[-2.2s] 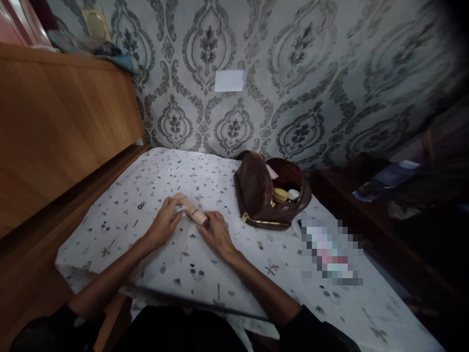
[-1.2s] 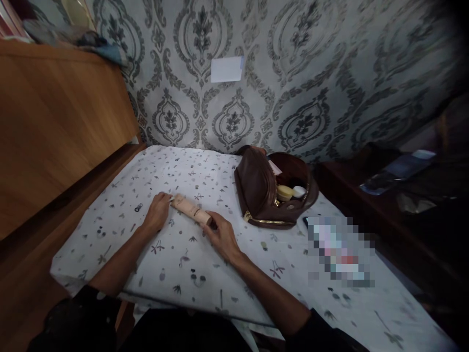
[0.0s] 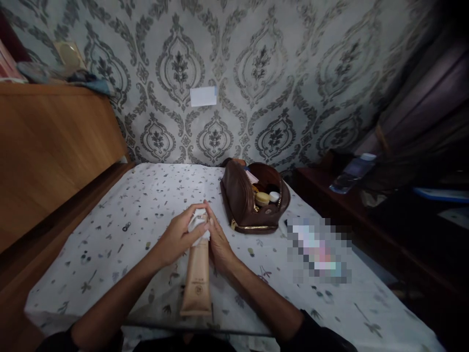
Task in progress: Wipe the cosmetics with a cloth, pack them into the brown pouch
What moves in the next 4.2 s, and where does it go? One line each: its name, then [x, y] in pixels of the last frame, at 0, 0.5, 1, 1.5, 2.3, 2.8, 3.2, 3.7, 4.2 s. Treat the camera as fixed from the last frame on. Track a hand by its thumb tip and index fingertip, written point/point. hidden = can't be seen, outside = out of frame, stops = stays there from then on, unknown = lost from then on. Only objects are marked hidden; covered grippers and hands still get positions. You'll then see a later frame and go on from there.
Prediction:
beige cosmetic tube: [198, 269] [194, 259] [188, 243] [185, 243] [200, 271] [198, 264] [200, 239] [178, 236] [175, 245]
white wiping cloth: [199, 225] [177, 216] [177, 222] [171, 229] [177, 231] [185, 230] [198, 238] [159, 243] [163, 228]
left hand: [210, 222]/[211, 207] [188, 213]/[186, 209] [185, 224]/[191, 220] [183, 220]/[190, 226] [189, 224]/[192, 222] [191, 225]/[197, 211] [204, 244]/[197, 217] [163, 248]/[173, 232] [169, 227]/[165, 223]
right hand: [209, 216]/[201, 204] [188, 244]/[180, 249] [190, 254]/[186, 246] [188, 255]/[181, 244] [186, 246]/[184, 254] [193, 229]/[184, 247] [203, 224]/[197, 225] [193, 231]/[195, 221] [188, 250]/[190, 242]

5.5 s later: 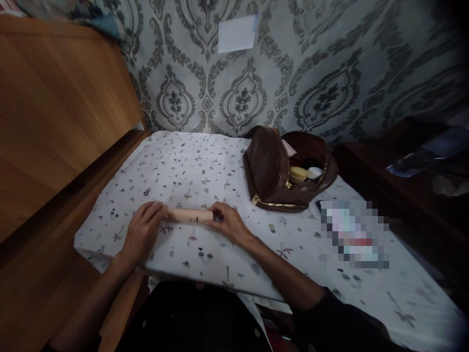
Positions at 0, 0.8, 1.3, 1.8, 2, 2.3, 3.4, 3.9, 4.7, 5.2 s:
white wiping cloth: [163, 210] [208, 213] [187, 209] [170, 206] [180, 208] [205, 212] [204, 214] [170, 208] [203, 216] [167, 206]
left hand: [158, 218]/[170, 207] [204, 218]/[214, 212] [172, 210]/[181, 203] [166, 204]/[173, 199] [178, 207]/[185, 201] [200, 220]/[211, 211] [194, 221]/[208, 210] [167, 214]/[176, 203] [193, 228]/[209, 215] [163, 210]/[170, 200]

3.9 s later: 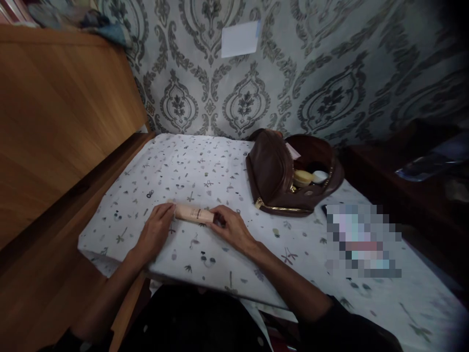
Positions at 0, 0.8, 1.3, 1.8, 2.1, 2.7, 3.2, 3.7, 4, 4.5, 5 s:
white wiping cloth: [173, 210] [205, 219] [169, 208] [206, 218] [174, 209] [204, 216] [188, 206] [182, 201] [181, 200] [213, 214] [180, 197]
left hand: [169, 217]/[179, 206] [195, 231]/[212, 218] [166, 213]/[173, 203] [197, 230]/[213, 217] [170, 214]/[179, 201] [194, 227]/[209, 215] [183, 214]/[193, 200] [180, 204]/[187, 193] [180, 200]/[186, 193] [202, 222]/[218, 211] [177, 197]/[185, 191]
right hand: [209, 223]/[209, 216] [209, 226]/[208, 218] [209, 227]/[209, 218] [208, 223]/[209, 221] [206, 223]/[210, 220] [207, 221]/[210, 220] [210, 216]/[207, 210] [213, 212]/[210, 217] [211, 214]/[210, 213] [214, 221]/[209, 209] [212, 219]/[210, 209]

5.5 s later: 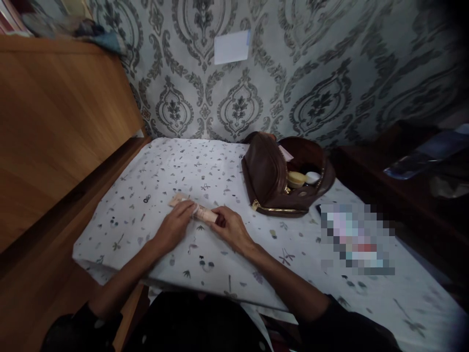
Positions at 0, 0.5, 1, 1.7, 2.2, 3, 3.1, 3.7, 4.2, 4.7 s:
white wiping cloth: [196, 209] [184, 206] [187, 206] [200, 213] [177, 198] [178, 203] [181, 204] [204, 214] [173, 206] [200, 217]
left hand: [187, 216]/[199, 205] [179, 212]/[188, 201] [180, 212]/[191, 202] [192, 223]/[207, 210] [175, 203]/[183, 191] [175, 205]/[185, 195] [177, 206]/[185, 197] [203, 234]/[221, 219] [166, 214]/[176, 201] [201, 235]/[210, 217]
right hand: [210, 222]/[209, 215] [210, 223]/[208, 211] [210, 223]/[208, 215] [209, 219]/[208, 218] [210, 217]/[209, 216] [208, 213]/[206, 218] [209, 211]/[209, 220] [208, 226]/[206, 222] [208, 223]/[206, 212] [207, 218]/[206, 214]

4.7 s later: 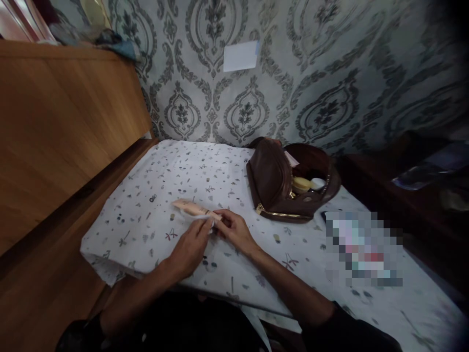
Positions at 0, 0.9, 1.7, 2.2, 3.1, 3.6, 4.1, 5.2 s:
beige cosmetic tube: [196, 210] [197, 196] [194, 197] [190, 210] [210, 194] [232, 208] [257, 207] [319, 166]
white wiping cloth: [204, 218] [199, 217] [206, 227] [171, 205] [205, 222] [209, 211] [232, 221] [246, 231]
left hand: [205, 235]/[215, 218] [206, 209]/[198, 212] [211, 204]/[206, 204] [168, 175]/[171, 178] [221, 208]/[212, 197] [222, 208]/[219, 204] [238, 199]/[234, 207] [248, 204]/[241, 217]
right hand: [212, 219]/[211, 215] [212, 221]/[211, 208] [214, 225]/[211, 211] [213, 223]/[202, 226] [217, 222]/[222, 206] [247, 209]/[248, 195] [253, 223]/[254, 203] [312, 168]/[313, 162]

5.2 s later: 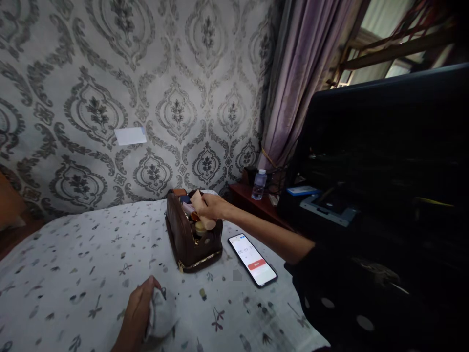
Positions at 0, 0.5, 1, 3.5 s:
beige cosmetic tube: [203, 210] [200, 205] hidden [188, 205]
white wiping cloth: [161, 313] [165, 316] [167, 318] [113, 284]
left hand: [155, 276]/[157, 293] [158, 276]/[161, 295] [162, 279]/[162, 299] [109, 265]/[109, 268]

